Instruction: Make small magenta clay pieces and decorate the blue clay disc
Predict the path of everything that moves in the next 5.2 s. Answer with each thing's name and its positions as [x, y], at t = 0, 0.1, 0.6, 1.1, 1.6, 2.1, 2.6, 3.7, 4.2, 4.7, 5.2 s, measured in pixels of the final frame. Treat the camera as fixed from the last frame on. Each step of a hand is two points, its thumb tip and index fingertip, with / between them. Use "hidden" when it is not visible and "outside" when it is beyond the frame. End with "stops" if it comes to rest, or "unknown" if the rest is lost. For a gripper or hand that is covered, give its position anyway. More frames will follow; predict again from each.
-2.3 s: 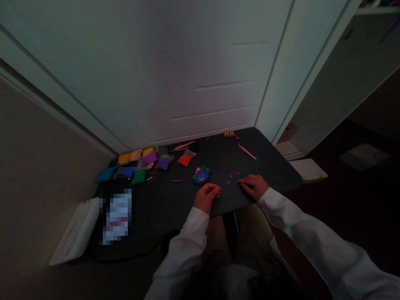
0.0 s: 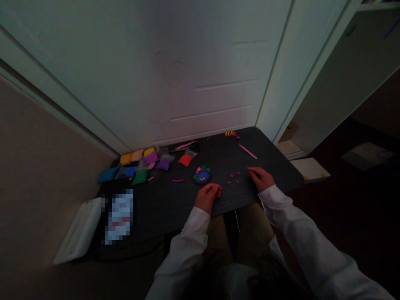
small magenta clay piece: [248, 169] [247, 169] [245, 175] [245, 175] [247, 172] [247, 172] [243, 177] stops
right hand: [252, 173]/[249, 169] [252, 173]/[248, 170] [247, 176]/[249, 176] [247, 175]/[248, 175] [249, 174]/[249, 177] [249, 174]/[248, 174] [245, 177]/[245, 177] [241, 179]/[243, 179] [250, 180]/[245, 174] [248, 183]/[244, 178] [246, 185]/[242, 178]

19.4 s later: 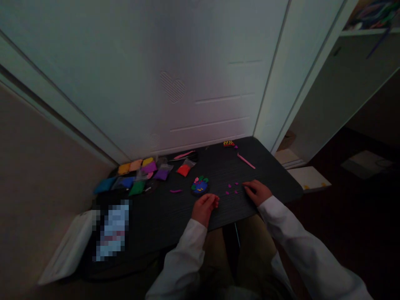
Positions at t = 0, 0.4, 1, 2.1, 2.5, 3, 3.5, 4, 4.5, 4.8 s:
left hand: [214, 197]/[217, 198] [214, 197]/[217, 198] [214, 197]/[217, 199] [213, 197]/[215, 198] [214, 197]/[216, 198] [219, 201]/[221, 201] [221, 206]/[224, 206] [218, 205]/[221, 205] stops

